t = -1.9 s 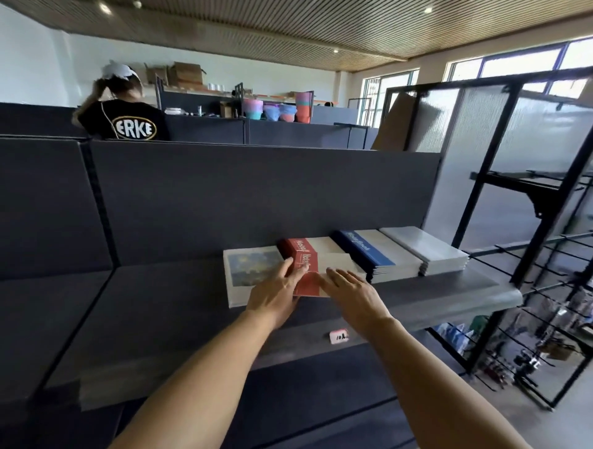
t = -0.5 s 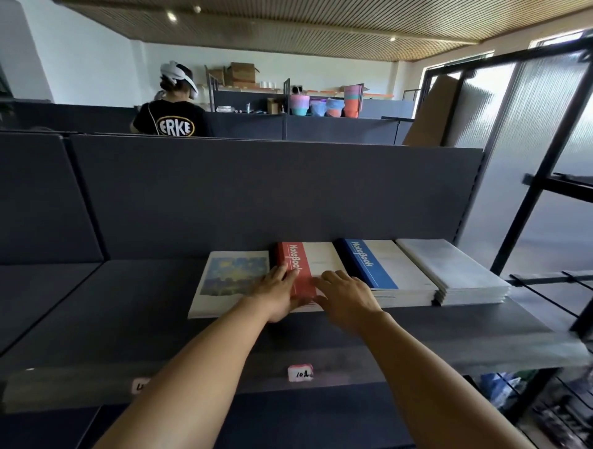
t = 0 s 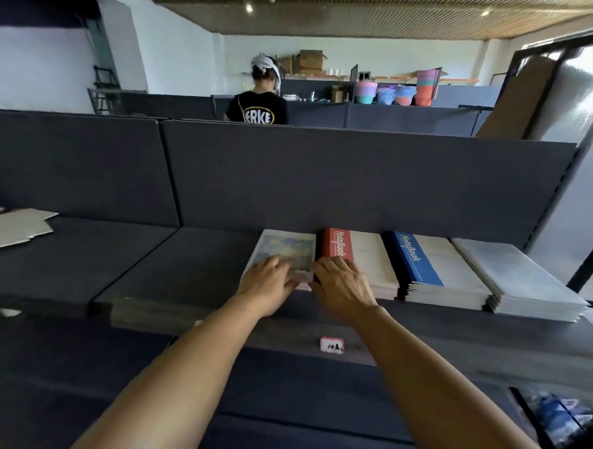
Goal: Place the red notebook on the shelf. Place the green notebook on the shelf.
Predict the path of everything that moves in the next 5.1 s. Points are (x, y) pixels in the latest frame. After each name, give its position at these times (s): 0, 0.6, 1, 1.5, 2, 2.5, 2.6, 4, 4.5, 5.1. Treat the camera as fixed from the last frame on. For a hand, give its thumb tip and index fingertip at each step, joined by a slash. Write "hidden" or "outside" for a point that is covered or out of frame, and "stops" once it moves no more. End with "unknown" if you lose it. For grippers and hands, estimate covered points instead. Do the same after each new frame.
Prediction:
red and cream notebook: (17, 227) (17, 227) (17, 227) (17, 227) (17, 227) (4, 233) (4, 232) (54, 224) (155, 243) (265, 273)
left hand: (298, 276)/(292, 259) (96, 305)/(89, 289) outside outside outside outside outside (13, 241)/(34, 218) (123, 260)/(141, 235) (242, 293)/(268, 268)
right hand: (308, 279)/(310, 265) (153, 286)/(160, 269) (11, 303)/(23, 280) (6, 266)/outside outside outside outside (55, 237)/(42, 212) (155, 265)/(148, 232) (278, 316)/(278, 276)

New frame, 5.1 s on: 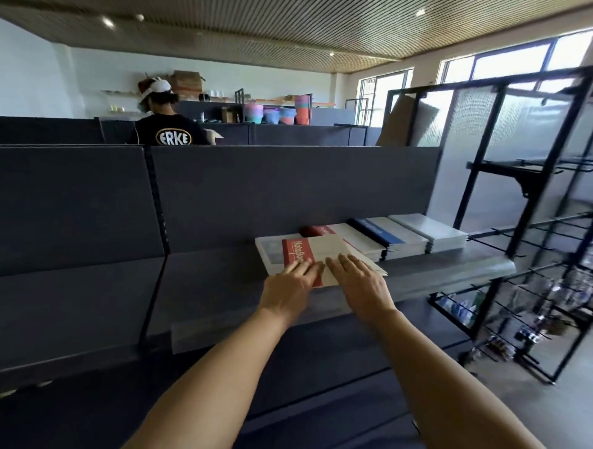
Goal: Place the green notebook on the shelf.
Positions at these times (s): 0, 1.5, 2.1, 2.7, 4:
red and cream notebook: (317, 256) (338, 216) (356, 237) (355, 251) (343, 236)
green and cream notebook: hidden (369, 234) (411, 211) (349, 231) (245, 259)
left hand: (304, 277)/(321, 252) (323, 228)/(326, 215) (355, 255)/(352, 240) (331, 241)/(329, 238) (335, 251)/(328, 233)
right hand: (344, 280)/(332, 254) (380, 238)/(367, 221) (430, 232)/(419, 217) (359, 250)/(350, 228) (350, 240)/(355, 233)

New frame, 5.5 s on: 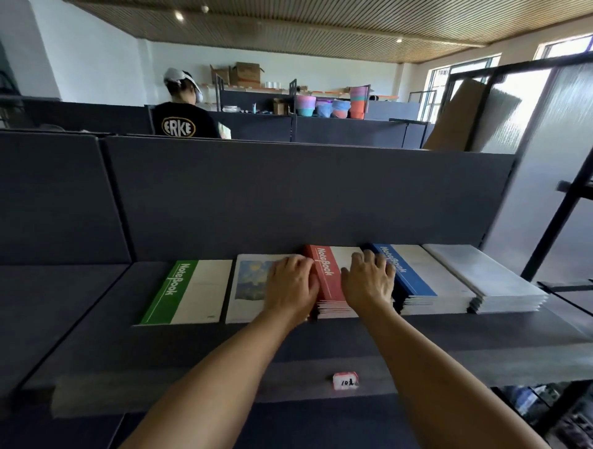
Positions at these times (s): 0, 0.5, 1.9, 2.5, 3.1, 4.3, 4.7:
green and cream notebook: hidden outside outside outside outside (199, 281) (207, 285)
left hand: (312, 272)/(308, 259) (174, 303)/(163, 303) outside outside outside (150, 298)/(182, 276) (181, 318)/(188, 295)
right hand: (342, 265)/(353, 254) (235, 293)/(233, 278) outside outside outside (198, 303)/(198, 288) (194, 317)/(204, 302)

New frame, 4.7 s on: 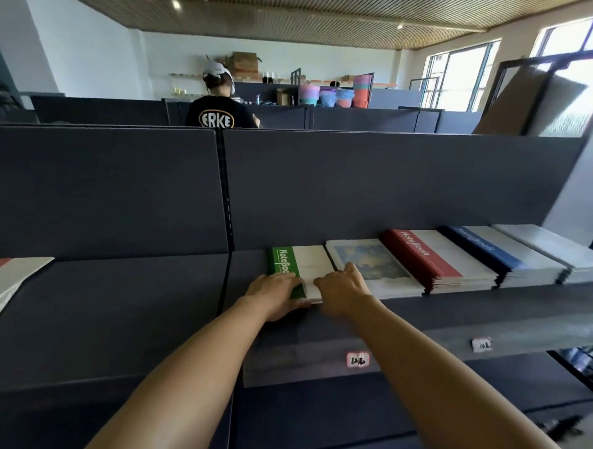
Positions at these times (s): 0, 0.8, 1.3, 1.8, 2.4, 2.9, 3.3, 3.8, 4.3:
bunch of red notebooks: (17, 276) (17, 276) (8, 290) (18, 292) (18, 295) (56, 286) (151, 272) (266, 277) (382, 285)
left hand: (310, 299)/(303, 279) (38, 316)/(31, 306) outside outside outside outside (40, 316)/(50, 290) (217, 283)/(212, 283) (381, 296)/(360, 276)
right hand: (319, 298)/(320, 284) (115, 296)/(111, 292) outside outside outside outside/(48, 259) (130, 276)/(145, 265) (279, 291)/(286, 270) (457, 314)/(457, 308)

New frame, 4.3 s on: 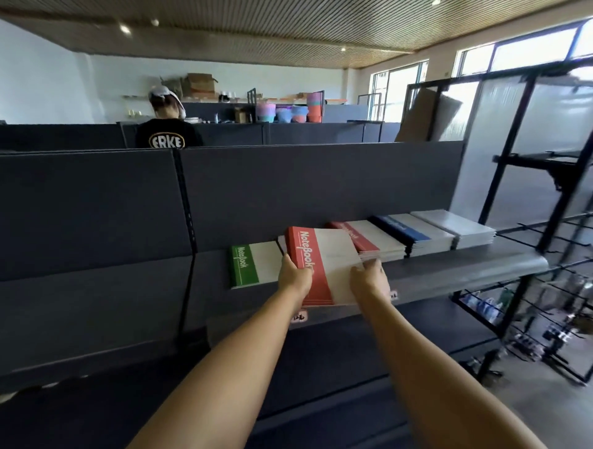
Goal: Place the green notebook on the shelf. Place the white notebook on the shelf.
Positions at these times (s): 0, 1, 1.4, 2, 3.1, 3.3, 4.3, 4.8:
bunch of red notebooks: (323, 266) (378, 240) (370, 237) stops
left hand: (310, 264)/(296, 253) (362, 247)/(356, 233) (353, 238)/(347, 227) (371, 252)/(354, 228) (376, 251)/(360, 231) (379, 251)/(361, 230) (258, 303)/(230, 293) (33, 404)/outside
right hand: (363, 270)/(366, 267) (403, 239)/(396, 240) (390, 233)/(386, 235) (377, 238)/(385, 237) (382, 252)/(376, 232) (382, 252)/(377, 234) (285, 283)/(280, 274) (116, 352)/(119, 335)

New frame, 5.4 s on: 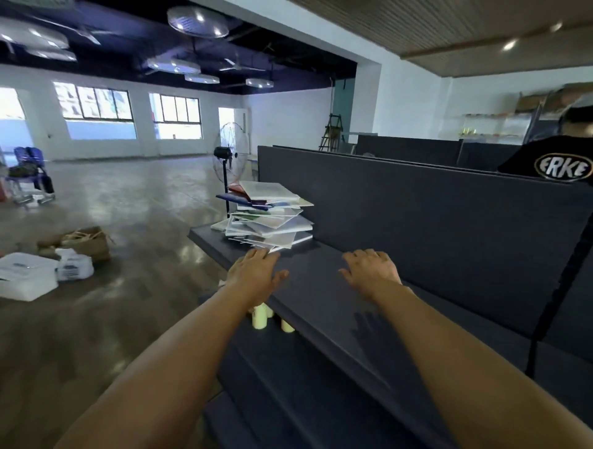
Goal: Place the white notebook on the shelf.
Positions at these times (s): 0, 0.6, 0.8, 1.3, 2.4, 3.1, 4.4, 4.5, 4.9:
white notebook with translucent cover: (268, 191) (268, 191) (264, 189) (264, 189) (313, 212) (483, 328) (511, 366) (512, 367) (530, 372)
left hand: (286, 268)/(278, 248) (245, 198)/(248, 188) (259, 197)/(260, 186) (261, 203)/(267, 194) (298, 219)/(310, 209) (458, 339)/(486, 315) (494, 413)/(488, 338) (503, 411)/(499, 343) (523, 415)/(523, 370)
right hand: (340, 266)/(346, 256) (296, 207)/(293, 201) (292, 205)/(287, 199) (285, 202)/(282, 197) (319, 228)/(314, 210) (510, 377)/(500, 334) (576, 410)/(579, 415) (567, 415)/(572, 412) (569, 419)/(578, 411)

